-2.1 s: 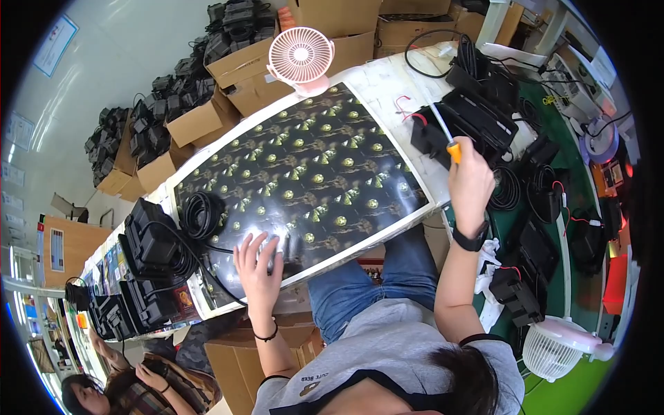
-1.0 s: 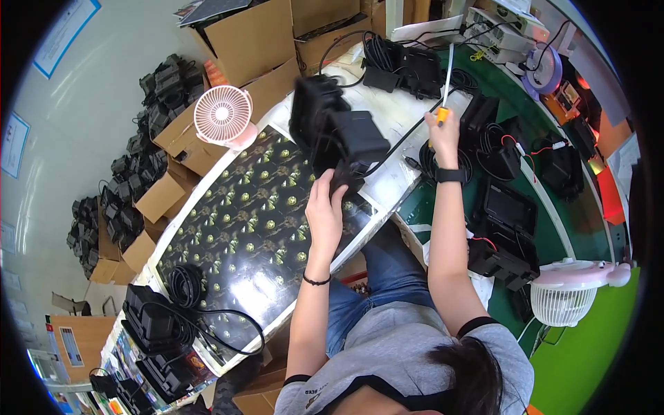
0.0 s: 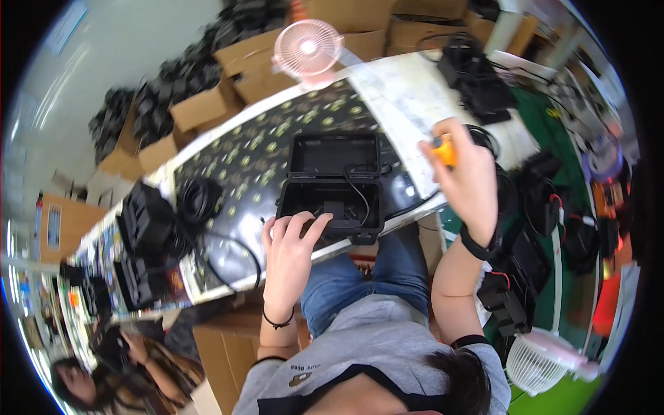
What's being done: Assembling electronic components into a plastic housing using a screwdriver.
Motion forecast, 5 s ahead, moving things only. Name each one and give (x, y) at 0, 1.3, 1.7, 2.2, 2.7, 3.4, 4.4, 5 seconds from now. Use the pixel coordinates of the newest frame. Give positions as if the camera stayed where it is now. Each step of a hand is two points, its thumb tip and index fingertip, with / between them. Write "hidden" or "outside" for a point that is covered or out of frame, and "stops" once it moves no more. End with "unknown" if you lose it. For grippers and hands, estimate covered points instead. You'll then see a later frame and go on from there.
orange-handled screwdriver: (427, 135) (420, 162) (419, 163) (416, 162) stops
black hinged housing with cable: (334, 187) (331, 203) (326, 208) (329, 203) (324, 204) (327, 201) (321, 211) (326, 206)
red wire with white connector: hidden (326, 239) (293, 267) (283, 255) (334, 243) (302, 237) (338, 253) (325, 244)
left hand: (311, 236)/(325, 212) (283, 261)/(289, 224) (285, 238)/(276, 234) (273, 248)/(247, 227) (314, 254)/(319, 243) (361, 276)/(365, 245) (350, 277)/(334, 251) (341, 280)/(325, 249)
right hand: (421, 146)/(436, 137) (371, 186)/(396, 185) (367, 189)/(392, 187) (367, 188)/(391, 185) (366, 189)/(389, 186) (368, 184)/(388, 185) (361, 192)/(385, 191) (365, 189)/(387, 190)

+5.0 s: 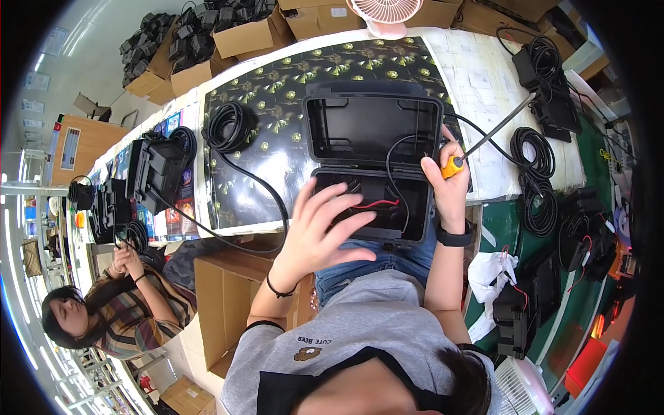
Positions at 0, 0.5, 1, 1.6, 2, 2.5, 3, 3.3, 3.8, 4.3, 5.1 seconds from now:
orange-handled screwdriver: (477, 146) (477, 143) (490, 156) (520, 144) (510, 169) (509, 163) (479, 110) (441, 148) (420, 132) (381, 158) (421, 163)
black hinged housing with cable: (373, 164) (371, 161) (369, 160) (387, 172) (380, 172) (379, 172) (366, 161) (363, 157) (361, 159) (352, 151) (330, 109)
red wire with white connector: (365, 205) (349, 193) (352, 197) (336, 167) hidden hidden hidden hidden hidden hidden hidden
left hand: (371, 250)/(365, 212) (337, 225)/(329, 210) (345, 229)/(346, 220) (354, 195)/(324, 175) (349, 182)/(318, 171) (350, 205)/(320, 158) (348, 200)/(327, 162) (349, 198)/(326, 156) (347, 202)/(327, 169) (347, 188)/(329, 152) (337, 135)/(320, 99)
right hand: (420, 158)/(443, 166) (419, 153)/(444, 158) (427, 160)/(455, 163) (470, 150)/(484, 156) (446, 178)/(472, 180) (446, 171)/(471, 174) (440, 122)/(440, 115) (419, 163)/(423, 145) (408, 149)/(411, 125) (394, 167)/(391, 123) (421, 195)/(428, 161)

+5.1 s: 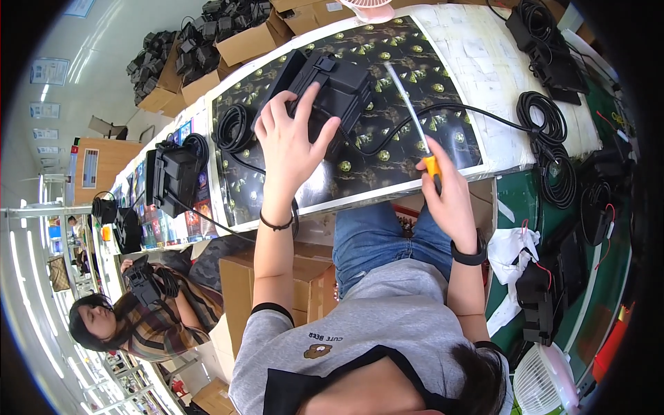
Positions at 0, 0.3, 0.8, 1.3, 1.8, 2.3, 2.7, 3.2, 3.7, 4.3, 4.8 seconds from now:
orange-handled screwdriver: (423, 140) (387, 156) (374, 144) (369, 149) (370, 154) (372, 163) (362, 170) (362, 193) (401, 77) (398, 80) (544, 112)
black hinged housing with cable: (324, 99) (326, 101) (319, 97) (316, 98) (318, 99) (315, 102) (313, 102) (313, 113) (323, 151) (343, 163) (320, 159)
left hand: (334, 122)/(313, 90) (322, 102)/(309, 81) (302, 79)/(299, 63) (289, 106)/(266, 89) (290, 110)/(269, 92) (288, 114)/(266, 98) (288, 120)/(267, 107) (284, 136)/(256, 125) (282, 166)/(251, 153) (294, 180)/(270, 166) (296, 178)/(279, 188)
right hand: (427, 173)/(430, 137) (410, 185)/(405, 156) (399, 169)/(392, 151) (387, 176)/(382, 152) (390, 181)/(382, 159) (391, 192)/(384, 172) (380, 199)/(377, 177) (375, 223)/(374, 201) (386, 112)/(396, 89) (368, 121)/(387, 96) (526, 137)/(546, 119)

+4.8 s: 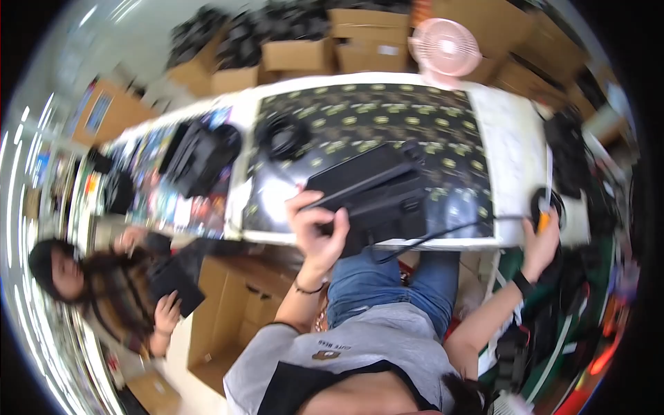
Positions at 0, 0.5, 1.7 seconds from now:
orange-handled screwdriver: (548, 199) (547, 164) (427, 133)
black hinged housing with cable: (368, 199) (321, 173) (258, 193)
left hand: (338, 209)/(323, 215) (303, 195)/(274, 181) (310, 236)/(277, 201)
right hand: (527, 217)/(548, 205) (530, 185)/(546, 168) (412, 143)/(418, 142)

